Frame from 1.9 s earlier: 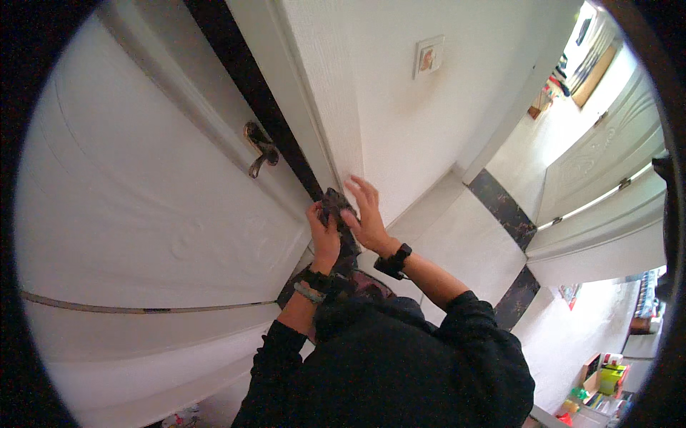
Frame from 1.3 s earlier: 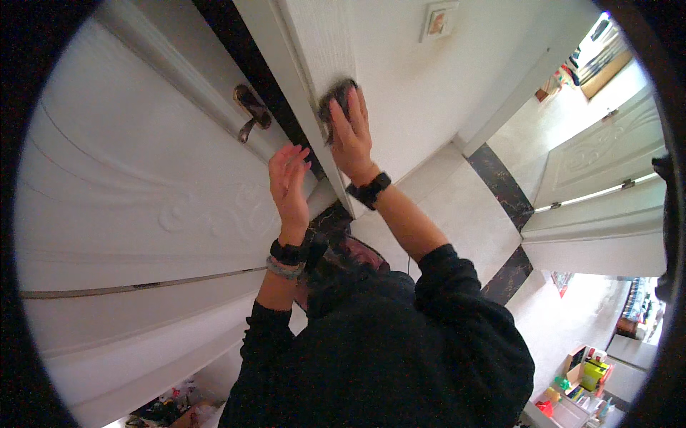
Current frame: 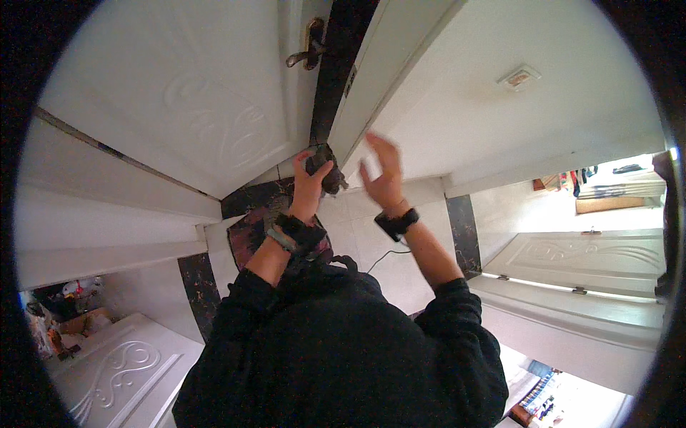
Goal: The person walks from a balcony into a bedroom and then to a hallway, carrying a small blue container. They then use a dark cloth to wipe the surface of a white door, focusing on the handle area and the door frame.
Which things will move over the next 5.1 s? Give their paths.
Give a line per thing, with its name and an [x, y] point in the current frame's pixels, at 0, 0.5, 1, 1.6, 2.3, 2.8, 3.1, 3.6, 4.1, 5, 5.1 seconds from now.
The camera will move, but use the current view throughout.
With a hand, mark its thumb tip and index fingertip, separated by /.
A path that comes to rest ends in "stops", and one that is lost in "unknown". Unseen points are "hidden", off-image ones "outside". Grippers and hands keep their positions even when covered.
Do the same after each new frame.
dark gray cloth: [327, 169] [368, 92] [350, 120] [352, 101] [358, 70] [354, 85] [374, 65] [372, 83] [373, 113] [360, 126] [361, 129]
left hand: [329, 163]/[313, 151] [360, 90]/[350, 74] [347, 117]/[342, 102] [352, 95]/[346, 82] [357, 67]/[353, 53] [350, 82]/[343, 67] [366, 77]/[363, 54] [370, 93]/[360, 72] [371, 125]/[364, 99] [360, 137]/[351, 110] [360, 140]/[349, 115]
right hand: [365, 162]/[367, 138] [397, 80]/[416, 66] [394, 87]/[411, 78] [389, 84]/[403, 75] [388, 84]/[401, 73] [389, 82]/[400, 69] [390, 82]/[399, 69] [390, 81]/[402, 68] [400, 82]/[405, 67] [399, 77]/[406, 62] [400, 74]/[410, 60]

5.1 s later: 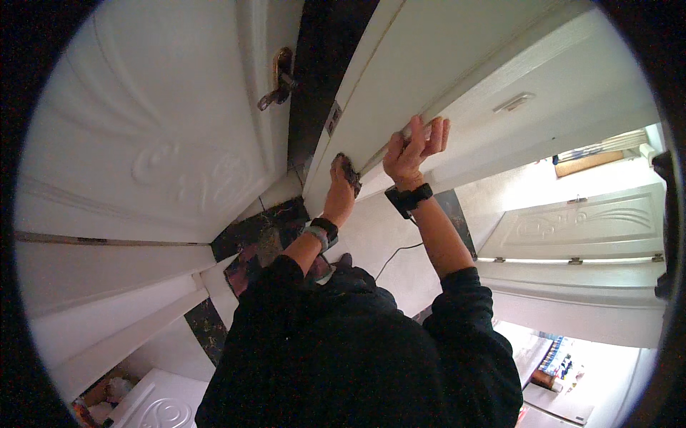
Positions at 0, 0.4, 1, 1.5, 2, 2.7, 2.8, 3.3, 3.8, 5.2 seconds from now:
dark gray cloth: [350, 173] [346, 182] [329, 152] [337, 140] [357, 156] [349, 177] [364, 165] [340, 186] [344, 178] [342, 179]
left hand: [352, 185]/[335, 160] [345, 184]/[334, 165] [326, 150]/[322, 137] [332, 143]/[329, 130] [347, 160]/[350, 145] [344, 177]/[347, 168] [355, 163]/[360, 156] [334, 191]/[338, 181] [337, 187]/[342, 179] [336, 181]/[339, 176]
right hand: [398, 134]/[409, 118] [379, 185]/[387, 170] [371, 198]/[373, 195] [361, 216]/[362, 213] [364, 225]/[364, 225] [363, 209]/[362, 213] [367, 206]/[366, 209] [366, 210]/[366, 212] [365, 215]/[366, 215] [362, 216]/[363, 215]

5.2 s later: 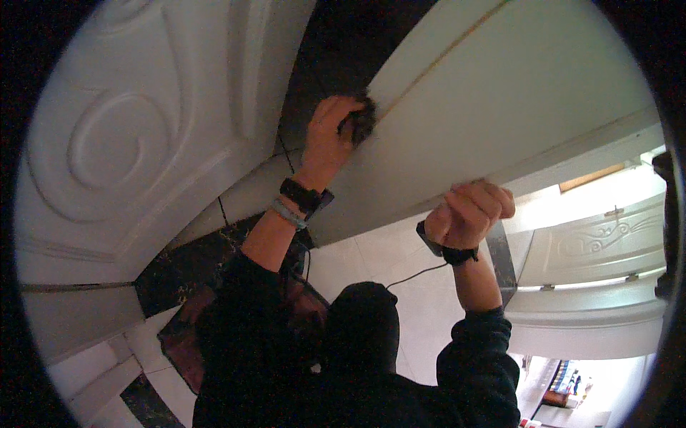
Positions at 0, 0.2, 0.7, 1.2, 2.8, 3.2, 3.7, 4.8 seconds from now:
dark gray cloth: [361, 119] [338, 166] [416, 125] [404, 152] [432, 163] [506, 168] [341, 227] [356, 201]
left hand: [345, 125]/[356, 108] [328, 165]/[334, 147] [388, 152]/[411, 123] [377, 175]/[410, 145] [421, 177]/[439, 129] [493, 140]/[532, 100] [344, 233]/[334, 204] [353, 209]/[335, 186]
right hand: [439, 202]/[444, 200] [435, 201]/[438, 198] [437, 216]/[448, 213] [430, 223]/[442, 209] [447, 253]/[463, 220] [452, 257]/[470, 218] [461, 258]/[482, 217] [476, 258]/[483, 229]

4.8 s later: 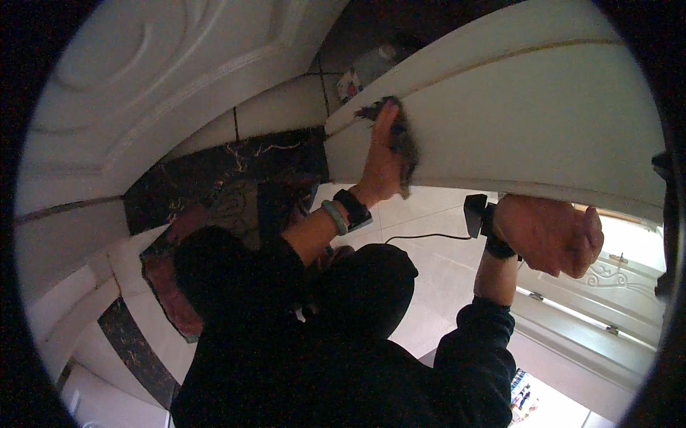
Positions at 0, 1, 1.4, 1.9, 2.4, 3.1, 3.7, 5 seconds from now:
dark gray cloth: [400, 139] [357, 125] [427, 99] [431, 87] [384, 103] [338, 141] [349, 161] [366, 174]
left hand: [393, 147]/[380, 114] [354, 121]/[352, 112] [414, 99]/[427, 65] [417, 88]/[434, 61] [375, 93]/[394, 77] [327, 144]/[334, 125] [345, 169]/[345, 153] [355, 180]/[362, 163]
right hand: [554, 271]/[574, 242] [433, 167]/[428, 163] [398, 173]/[391, 158] [376, 168]/[371, 153] [397, 184]/[389, 185] [421, 163]/[413, 165] [422, 162]/[415, 160] [410, 164]/[406, 163]

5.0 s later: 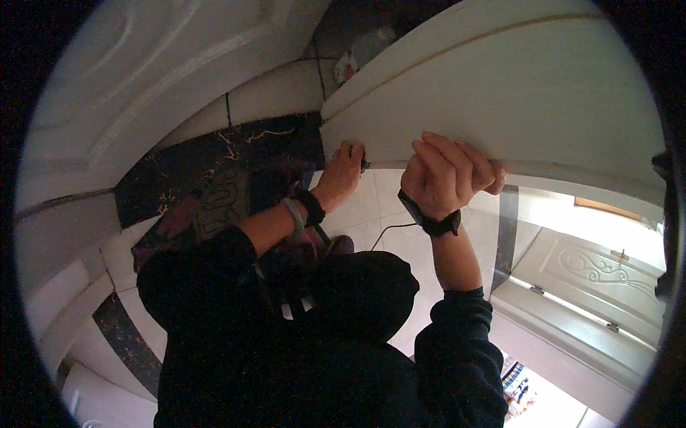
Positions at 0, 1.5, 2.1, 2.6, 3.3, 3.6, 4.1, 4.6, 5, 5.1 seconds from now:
dark gray cloth: [363, 162] [374, 163] [342, 141] [337, 153] [348, 145] [341, 143] [329, 143] [345, 169] [336, 186] [352, 191]
left hand: [352, 168]/[359, 149] [360, 165]/[369, 153] [343, 147]/[335, 132] [335, 157]/[329, 144] [356, 152]/[346, 130] [345, 148]/[342, 130] [332, 143]/[327, 132] [344, 162]/[344, 154] [331, 178]/[336, 176] [341, 182]/[348, 183]
right hand: [419, 147]/[414, 146] [427, 144]/[417, 145] [366, 170]/[354, 168] [366, 177]/[357, 177] [370, 175]/[362, 176] [370, 175]/[363, 176] [373, 182]/[366, 183] [360, 189]/[363, 179] [331, 202]/[346, 182] [346, 201]/[359, 186]

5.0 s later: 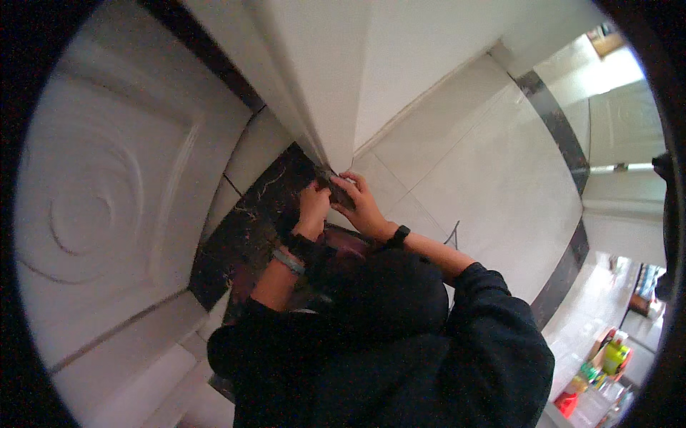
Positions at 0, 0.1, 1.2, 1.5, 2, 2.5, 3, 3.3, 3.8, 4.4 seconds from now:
dark gray cloth: [334, 188] [351, 183] [325, 169] [342, 169] [388, 126] [348, 160] [394, 119] [351, 158] [308, 66] [337, 128]
left hand: [328, 184]/[334, 179] [336, 182]/[345, 179] [296, 163]/[299, 156] [300, 164]/[297, 152] [308, 169]/[300, 153] [306, 168]/[291, 147] [308, 168]/[289, 146] [304, 165]/[294, 142] [294, 132]/[287, 107] [281, 143]/[271, 111]
right hand: [338, 205]/[335, 181] [351, 195]/[349, 176] [324, 183]/[334, 167] [332, 170]/[340, 164] [394, 118]/[397, 122] [356, 151]/[361, 152] [394, 117]/[397, 113] [344, 159]/[355, 153] [311, 104]/[331, 56] [340, 131]/[353, 86]

